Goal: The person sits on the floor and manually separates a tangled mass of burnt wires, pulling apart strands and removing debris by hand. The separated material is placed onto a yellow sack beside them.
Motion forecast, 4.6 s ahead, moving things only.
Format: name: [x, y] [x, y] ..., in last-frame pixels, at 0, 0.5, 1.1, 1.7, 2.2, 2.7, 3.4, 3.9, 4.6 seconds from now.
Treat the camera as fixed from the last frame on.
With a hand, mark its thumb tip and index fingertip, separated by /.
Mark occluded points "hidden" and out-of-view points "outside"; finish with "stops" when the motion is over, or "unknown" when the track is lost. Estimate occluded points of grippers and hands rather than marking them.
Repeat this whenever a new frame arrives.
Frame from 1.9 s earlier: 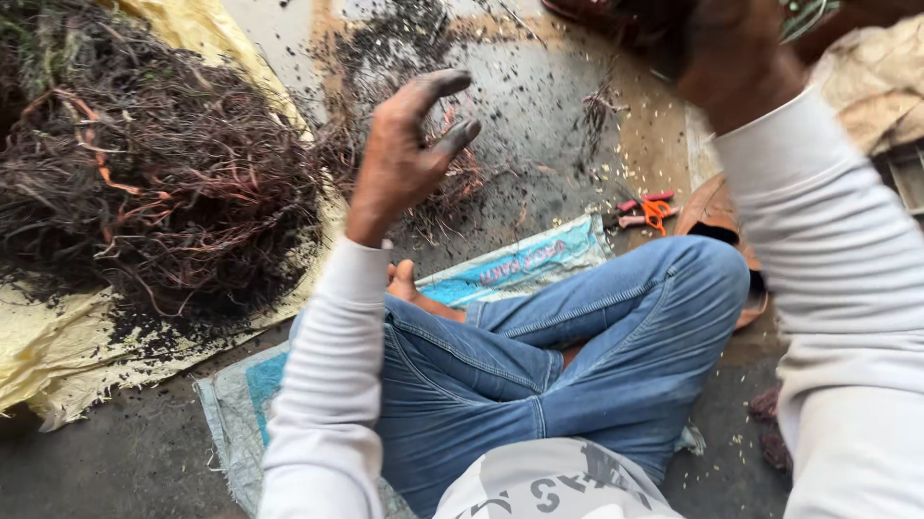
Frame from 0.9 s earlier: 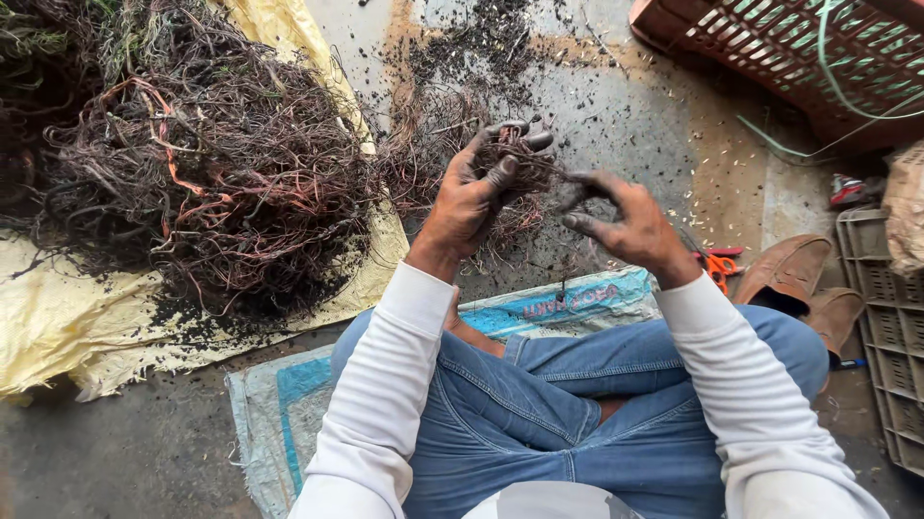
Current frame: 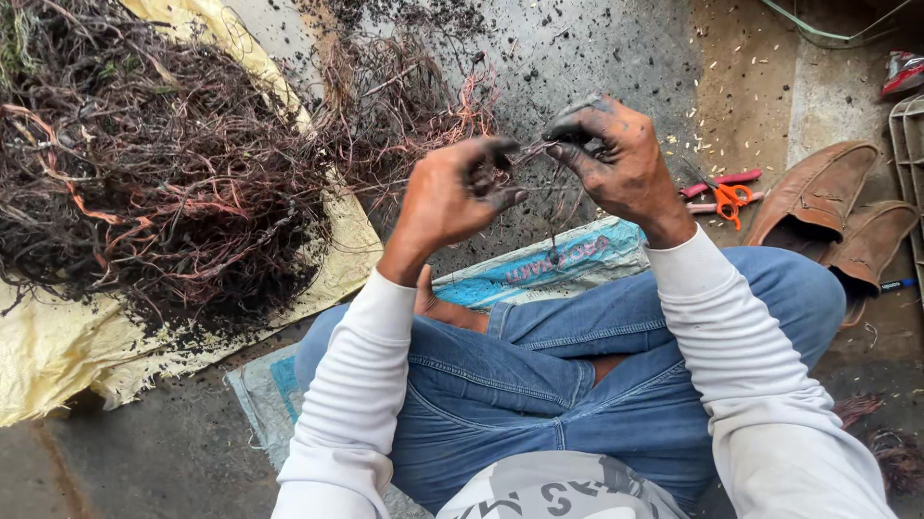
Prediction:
left hand: [517, 187]/[509, 142] [511, 163]/[512, 156] [512, 165]/[508, 161] [510, 160]/[508, 155] [505, 159]/[500, 152] [504, 157]/[500, 153] [498, 154]/[493, 155] [498, 154]/[494, 155] [511, 155]/[513, 144]
right hand: [552, 151]/[555, 132] [544, 153]/[553, 146] [528, 158]/[531, 150] [540, 148]/[543, 156] [531, 159]/[539, 162] [537, 148]/[538, 164] [534, 158]/[540, 142] [542, 151]/[544, 145] [533, 148]/[532, 134]

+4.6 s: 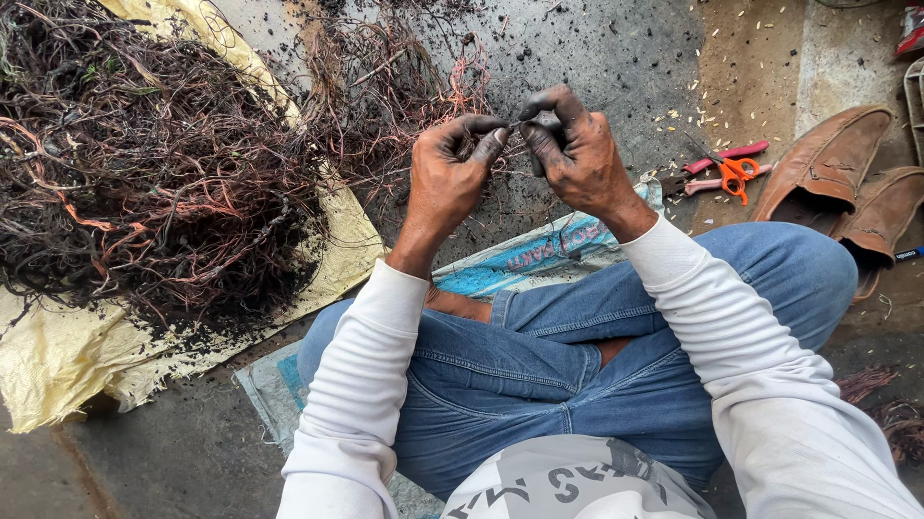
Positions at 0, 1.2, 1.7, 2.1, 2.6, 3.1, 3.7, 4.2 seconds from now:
small clump of burnt wires: [508, 141] [503, 147] [504, 145] [504, 147] [506, 149] [509, 146] [507, 147] [537, 151]
left hand: [502, 137]/[505, 125] [494, 130]/[493, 126] [499, 134]/[498, 126] [501, 136]/[502, 130] [502, 143]/[507, 134] [510, 138]/[511, 131] [503, 137]/[507, 137] [525, 138]/[526, 134]
right hand: [525, 128]/[523, 113] [522, 137]/[522, 124] [517, 134]/[525, 122] [518, 140]/[526, 126] [521, 132]/[522, 128] [520, 143]/[530, 127] [515, 141]/[522, 129] [537, 131]/[538, 127]

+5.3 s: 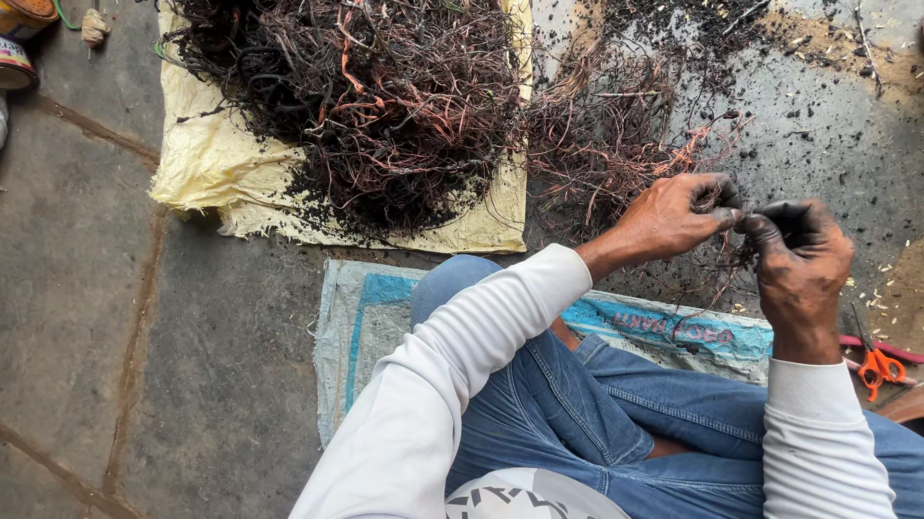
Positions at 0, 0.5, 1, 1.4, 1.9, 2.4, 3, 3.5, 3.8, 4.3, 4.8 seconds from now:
small clump of burnt wires: [738, 234] [736, 234] [737, 228] [742, 227] [734, 221] [718, 219] [727, 216] [732, 214] [728, 213] [723, 217] [729, 226]
left hand: [738, 220]/[734, 204] [737, 217]/[728, 189] [745, 198]/[733, 200] [740, 216]/[726, 203] [734, 204]/[740, 194] [721, 202]/[724, 203] [714, 189]/[717, 188] [725, 224]/[727, 207] [715, 217]/[715, 211] [718, 219]/[719, 218] [719, 221]/[725, 219]
right hand: [752, 220]/[762, 221] [774, 215]/[779, 214] [753, 227]/[756, 218] [758, 216]/[763, 215] [824, 211]/[831, 192] [742, 218]/[741, 207] [789, 200]/[775, 201] [750, 218]/[765, 203] [744, 224]/[749, 211] [742, 225]/[753, 211] [771, 206]/[748, 219]

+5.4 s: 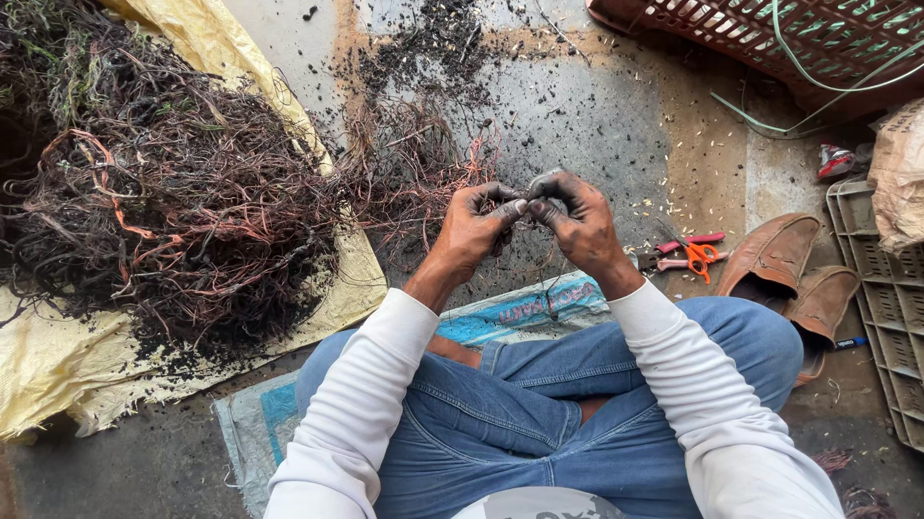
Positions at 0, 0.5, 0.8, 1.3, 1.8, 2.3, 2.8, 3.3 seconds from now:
left hand: [523, 206]/[523, 209] [526, 211]/[525, 212] [532, 217]/[532, 214] [518, 203]/[520, 199] [513, 199]/[516, 197] [511, 192]/[512, 199] [517, 200]/[519, 204] [524, 204]/[507, 158]
right hand: [531, 204]/[532, 196] [536, 198]/[530, 198] [548, 186]/[537, 198] [542, 198]/[536, 196] [546, 192]/[531, 191] [543, 200]/[538, 188] [528, 214]/[540, 192] [533, 201]/[532, 188]

